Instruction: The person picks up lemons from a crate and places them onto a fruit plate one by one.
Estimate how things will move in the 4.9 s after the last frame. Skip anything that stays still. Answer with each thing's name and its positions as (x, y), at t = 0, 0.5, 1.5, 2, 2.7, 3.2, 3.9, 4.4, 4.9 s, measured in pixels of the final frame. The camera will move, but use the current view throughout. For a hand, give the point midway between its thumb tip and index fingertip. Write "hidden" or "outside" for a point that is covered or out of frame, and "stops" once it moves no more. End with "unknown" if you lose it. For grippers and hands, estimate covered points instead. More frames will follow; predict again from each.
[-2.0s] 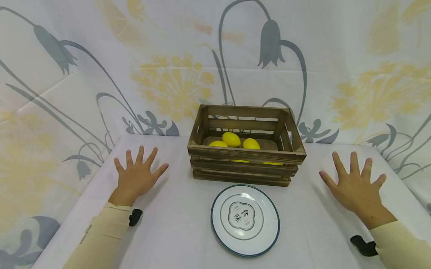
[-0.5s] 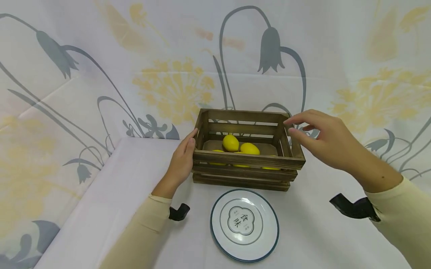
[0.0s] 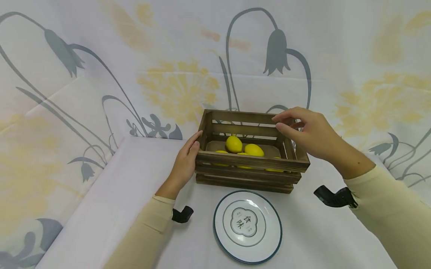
right hand: (275, 124) (267, 125) (252, 136) (248, 141) (242, 148) (243, 152) (244, 155) (243, 156) (243, 158)

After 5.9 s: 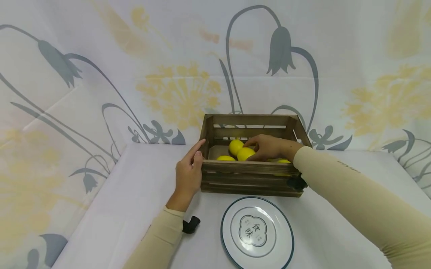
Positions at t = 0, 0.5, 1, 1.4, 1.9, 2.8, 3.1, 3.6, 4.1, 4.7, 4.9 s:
yellow lemon: (246, 155) (250, 141) (251, 135) (252, 144) (252, 155) (257, 176) (254, 184) (251, 191) (248, 197) (246, 204) (246, 206)
right hand: (246, 154) (249, 138) (252, 133) (253, 142) (255, 154) (261, 176) (258, 182) (255, 189) (251, 195) (248, 201) (247, 202)

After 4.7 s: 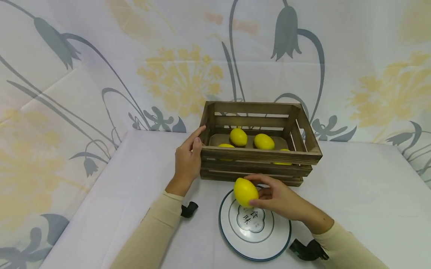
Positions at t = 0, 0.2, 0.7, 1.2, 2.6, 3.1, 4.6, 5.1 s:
right hand: (248, 190) (247, 191) (247, 196) (249, 196) (251, 191) (265, 182) (268, 130) (266, 132)

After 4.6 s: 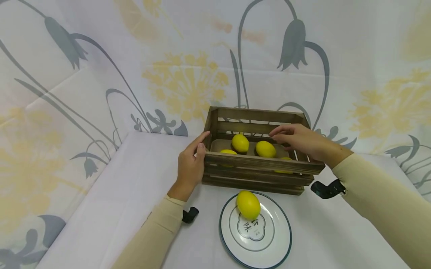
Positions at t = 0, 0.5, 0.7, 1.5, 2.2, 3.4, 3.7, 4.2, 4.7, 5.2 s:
yellow lemon: (284, 165) (284, 165) (284, 165) (284, 165) (272, 164) (267, 165) (265, 163) (261, 156) (259, 148) (263, 130)
right hand: (271, 137) (269, 139) (269, 140) (270, 147) (270, 158) (269, 161) (269, 161) (262, 154) (260, 147) (265, 130)

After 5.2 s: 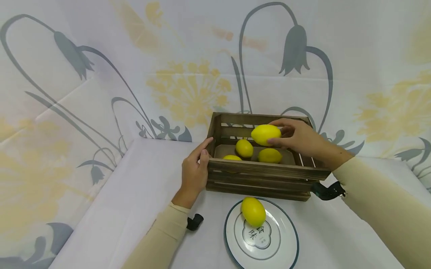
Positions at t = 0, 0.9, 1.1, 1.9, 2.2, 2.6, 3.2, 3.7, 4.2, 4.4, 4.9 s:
yellow lemon: (266, 135) (264, 173) (266, 185) (269, 197) (269, 201) (271, 206) (274, 203) (274, 203) (273, 206) (272, 207) (271, 211)
right hand: (268, 135) (268, 173) (271, 183) (272, 194) (273, 199) (273, 203) (277, 201) (277, 200) (277, 203) (276, 205) (275, 208)

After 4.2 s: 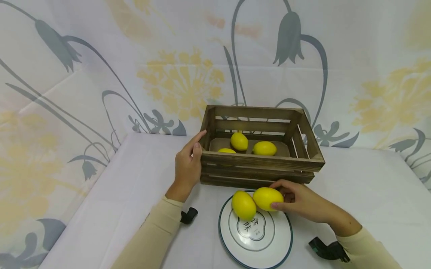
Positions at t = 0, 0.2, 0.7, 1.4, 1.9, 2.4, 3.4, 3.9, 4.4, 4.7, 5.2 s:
yellow lemon: (268, 199) (267, 200) (265, 204) (265, 206) stops
right hand: (271, 196) (271, 198) (269, 201) (267, 204) (266, 204) (265, 203) (270, 198) (277, 192) (280, 170) (281, 151) (281, 139)

